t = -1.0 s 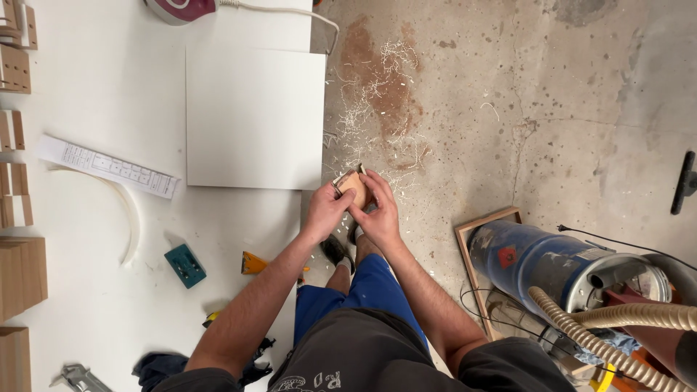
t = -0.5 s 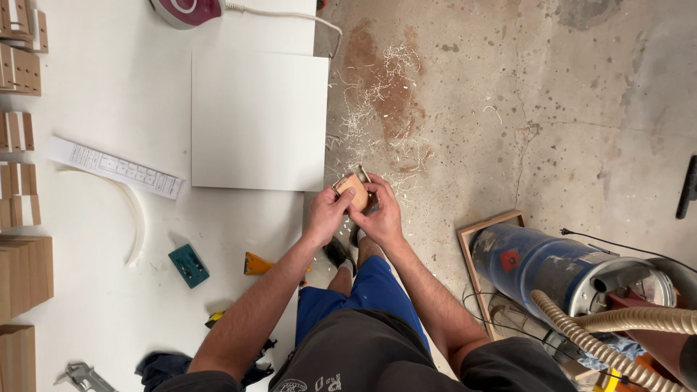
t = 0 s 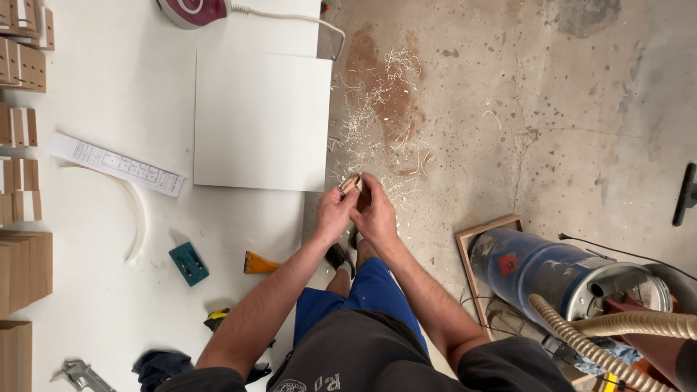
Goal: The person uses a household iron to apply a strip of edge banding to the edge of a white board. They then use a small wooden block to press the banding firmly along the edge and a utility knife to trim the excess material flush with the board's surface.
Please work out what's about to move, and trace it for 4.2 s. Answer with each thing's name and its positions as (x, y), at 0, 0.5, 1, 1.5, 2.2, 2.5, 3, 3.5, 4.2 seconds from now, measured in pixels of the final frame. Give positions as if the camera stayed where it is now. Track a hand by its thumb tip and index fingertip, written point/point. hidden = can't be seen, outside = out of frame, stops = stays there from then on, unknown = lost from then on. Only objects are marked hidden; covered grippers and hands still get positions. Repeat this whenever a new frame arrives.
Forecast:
small wooden sanding block: (351, 185) (358, 183) (333, 184) (331, 160) (335, 75) (332, 88) (335, 88) (333, 139) (331, 165)
left hand: (358, 190)/(358, 198) (311, 128)/(297, 114) (297, 98)/(277, 72) (296, 99)/(276, 72) stops
right hand: (350, 206)/(362, 174) (366, 177)/(367, 165) (327, 197)/(331, 184) (326, 165)/(325, 153) (332, 96)/(334, 87) (328, 98)/(332, 88) (327, 90)/(330, 79) (326, 148)/(328, 136) (325, 181)/(325, 170)

